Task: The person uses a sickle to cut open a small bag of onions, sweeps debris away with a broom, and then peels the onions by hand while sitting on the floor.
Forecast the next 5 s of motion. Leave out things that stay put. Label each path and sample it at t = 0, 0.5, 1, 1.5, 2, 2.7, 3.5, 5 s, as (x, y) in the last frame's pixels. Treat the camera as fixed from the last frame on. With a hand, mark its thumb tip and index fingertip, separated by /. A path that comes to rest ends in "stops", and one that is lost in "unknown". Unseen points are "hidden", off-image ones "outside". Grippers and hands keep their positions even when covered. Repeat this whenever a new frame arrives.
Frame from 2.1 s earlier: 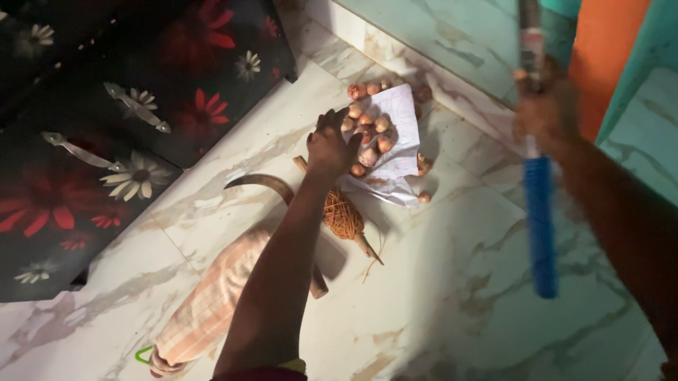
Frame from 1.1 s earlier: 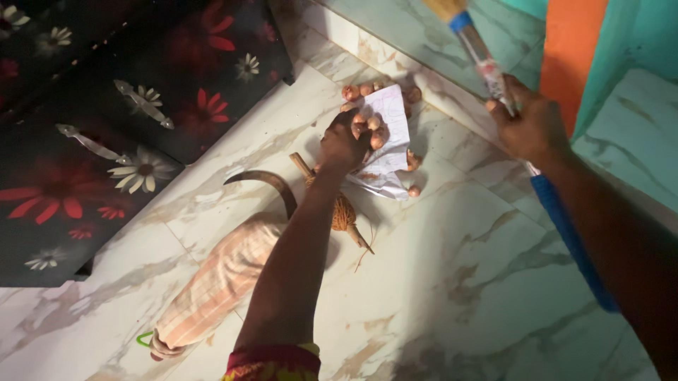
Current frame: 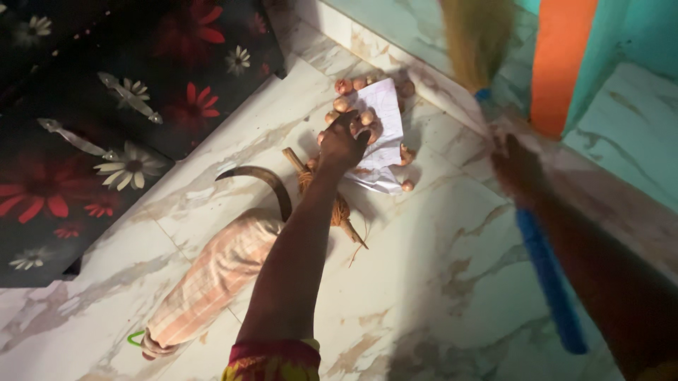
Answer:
grass broom with blue handle: (485, 104) (432, 103) (405, 58) (441, 66) (436, 166) (410, 139) (357, 89) (432, 129)
left hand: (369, 132)/(355, 109) (387, 139)/(366, 119) (412, 113)/(403, 109) (417, 118)/(408, 87) (408, 193)/(408, 169) (386, 171)/(377, 163) (372, 128)/(356, 116) (360, 149)/(374, 114)
right hand: (499, 135)/(505, 125) (457, 148)/(455, 133) (420, 152)/(418, 132) (442, 167)/(436, 159) (446, 177)/(441, 178) (448, 173)/(440, 172) (384, 184)/(385, 149) (514, 184)/(509, 156)

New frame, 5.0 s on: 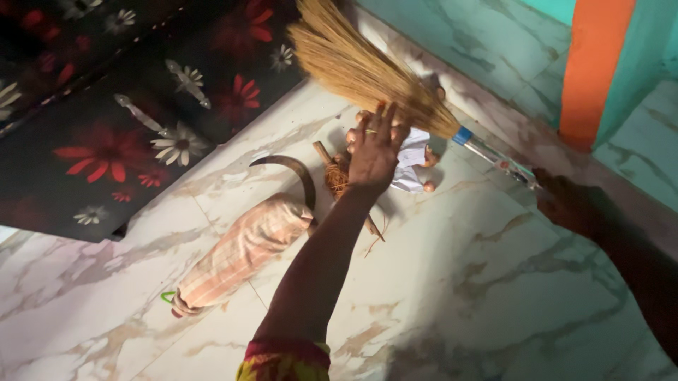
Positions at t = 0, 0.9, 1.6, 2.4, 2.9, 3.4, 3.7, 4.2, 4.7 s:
grass broom with blue handle: (463, 137) (339, 227) (329, 237) stops
white sheet of paper: (411, 157) (411, 157) (411, 157) (411, 157) (414, 147) (417, 149) (415, 139) (428, 137) (426, 104)
left hand: (390, 149)/(407, 116) (323, 228)/(320, 214) (365, 190)/(345, 149) (382, 200)/(358, 152) (370, 196)/(365, 168) (369, 188)/(366, 163) (374, 195)/(368, 160) (384, 200)/(368, 165) (388, 160)/(371, 152)
right hand: (542, 199)/(539, 170) (426, 243)/(409, 217) (418, 201)/(419, 179) (426, 129)/(445, 115) (422, 157)/(431, 148) (430, 152)/(434, 148) (426, 137)/(429, 137) (437, 117)/(438, 118) (459, 94)/(459, 91)

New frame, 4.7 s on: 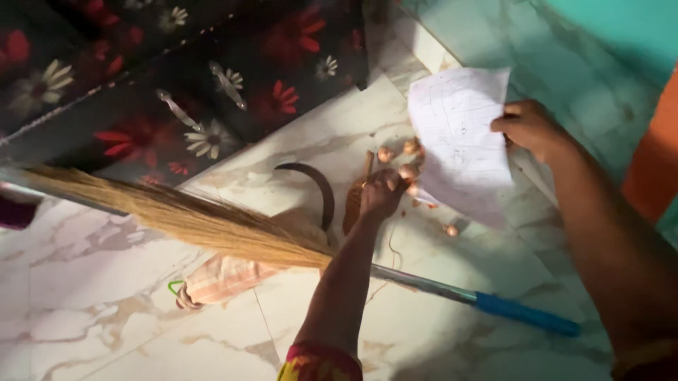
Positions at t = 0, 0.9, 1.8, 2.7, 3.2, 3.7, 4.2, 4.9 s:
white sheet of paper: (461, 138) (448, 69) (464, 105) (247, 184) stops
large purple-pink onion: hidden (446, 201) (446, 201) (446, 179) (448, 169) (433, 169) (423, 179) (428, 184)
left hand: (410, 186)/(394, 174) (411, 177)/(407, 157) (405, 175)/(399, 162) (409, 204)/(408, 188) (427, 191)/(423, 170) (445, 184)/(436, 162) (420, 190)/(430, 183) (410, 172)/(430, 196)
right hand: (498, 131)/(499, 128) (504, 87)/(497, 85) (463, 120)/(461, 126) (438, 189)/(440, 187) (450, 157)/(448, 168) (441, 161)/(445, 150) (424, 176)/(420, 155) (452, 164)/(446, 152)

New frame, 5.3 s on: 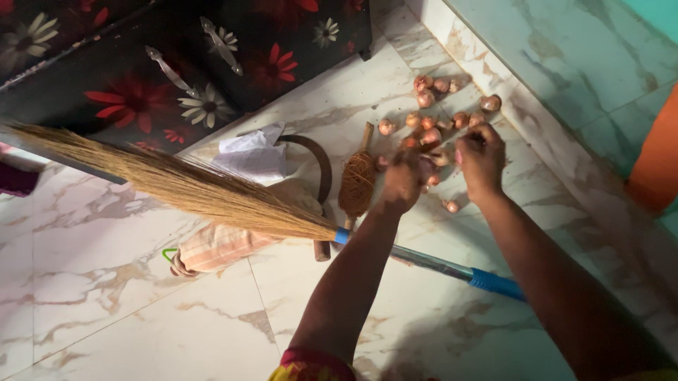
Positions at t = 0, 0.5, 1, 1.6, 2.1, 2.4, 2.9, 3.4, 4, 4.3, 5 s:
large purple-pink onion: (424, 165) (429, 153) (427, 162) (510, 132) (606, 111) (632, 125) stops
orange-brown onion: hidden hidden hidden (438, 163) (438, 163) (438, 163) (438, 163) (441, 184) (448, 166) (441, 143) (446, 146)
left hand: (422, 167)/(422, 130) (431, 140)/(435, 124) (409, 149)/(416, 143) (425, 180)/(408, 150) (424, 185)/(412, 162) (416, 186)/(410, 171) (422, 195)/(418, 182) (433, 190)/(430, 182) (455, 178)/(450, 151) (442, 137)/(446, 116) (451, 155)/(453, 138)
right hand: (451, 143)/(459, 137) (424, 165)/(429, 132) (423, 175)/(428, 144) (505, 140)/(502, 120) (555, 134)/(596, 102) (488, 165)/(486, 146) (458, 181)/(448, 174) (440, 192)/(445, 185) (458, 144)/(454, 150) (456, 113)/(449, 117) (455, 122)/(452, 133)

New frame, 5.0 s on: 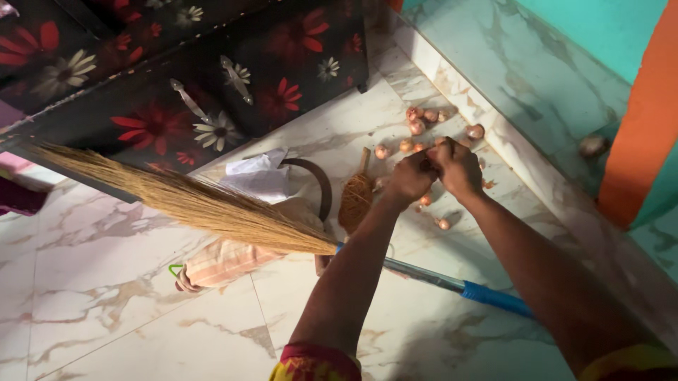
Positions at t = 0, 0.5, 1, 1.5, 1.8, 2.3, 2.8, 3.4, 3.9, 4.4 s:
orange-brown onion: (430, 162) (427, 158) (407, 159) (423, 153) (422, 147) (411, 147) (385, 159) (403, 166) (408, 157) (407, 155)
left hand: (435, 172)/(436, 157) (439, 164)/(434, 153) (414, 152)/(413, 156) (435, 161)/(420, 138) (428, 156)/(422, 140) (424, 145)/(420, 146) (395, 146)/(398, 161) (413, 167)/(413, 160) (403, 152)/(410, 151) (392, 141)/(401, 135)
right hand: (437, 142)/(435, 152) (440, 148)/(437, 156) (444, 139)/(442, 148) (423, 166)/(424, 142) (422, 169)/(432, 138) (430, 163)/(430, 169) (445, 208)/(444, 191) (450, 176)/(446, 177) (426, 155)/(419, 148) (408, 162)/(405, 149)

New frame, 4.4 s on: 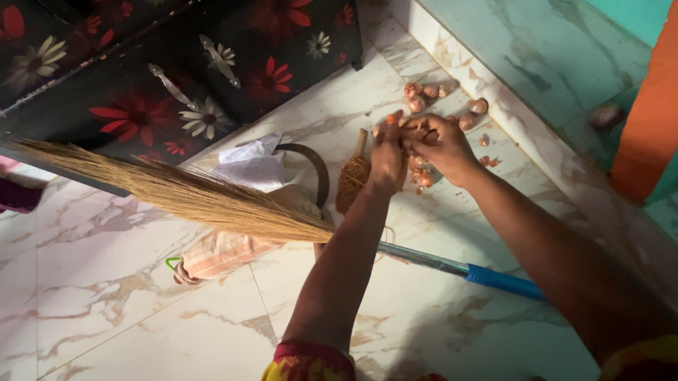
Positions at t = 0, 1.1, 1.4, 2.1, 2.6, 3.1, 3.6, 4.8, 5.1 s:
orange-brown onion: (407, 135) (422, 136) (432, 144) (413, 122) (414, 128) (444, 137) hidden (591, 98) (591, 98)
small reddish onion: (425, 180) (425, 180) (425, 180) (425, 180) (425, 180) (425, 180) (425, 180) (389, 174) (394, 182)
left hand: (392, 121)/(401, 114) (430, 152)/(414, 121) (435, 159)/(429, 130) (402, 124)/(413, 115) (422, 134)/(409, 127) (413, 155)/(393, 145) (414, 173)/(411, 162) (392, 175)/(390, 171) (402, 187)/(401, 181)
right hand: (409, 143)/(406, 129) (415, 142)/(412, 125) (435, 123)/(441, 132) (424, 129)/(426, 96) (432, 142)/(431, 142) (434, 141)/(434, 138) (503, 133)/(509, 123) (420, 193)/(415, 185) (428, 183)/(425, 173)

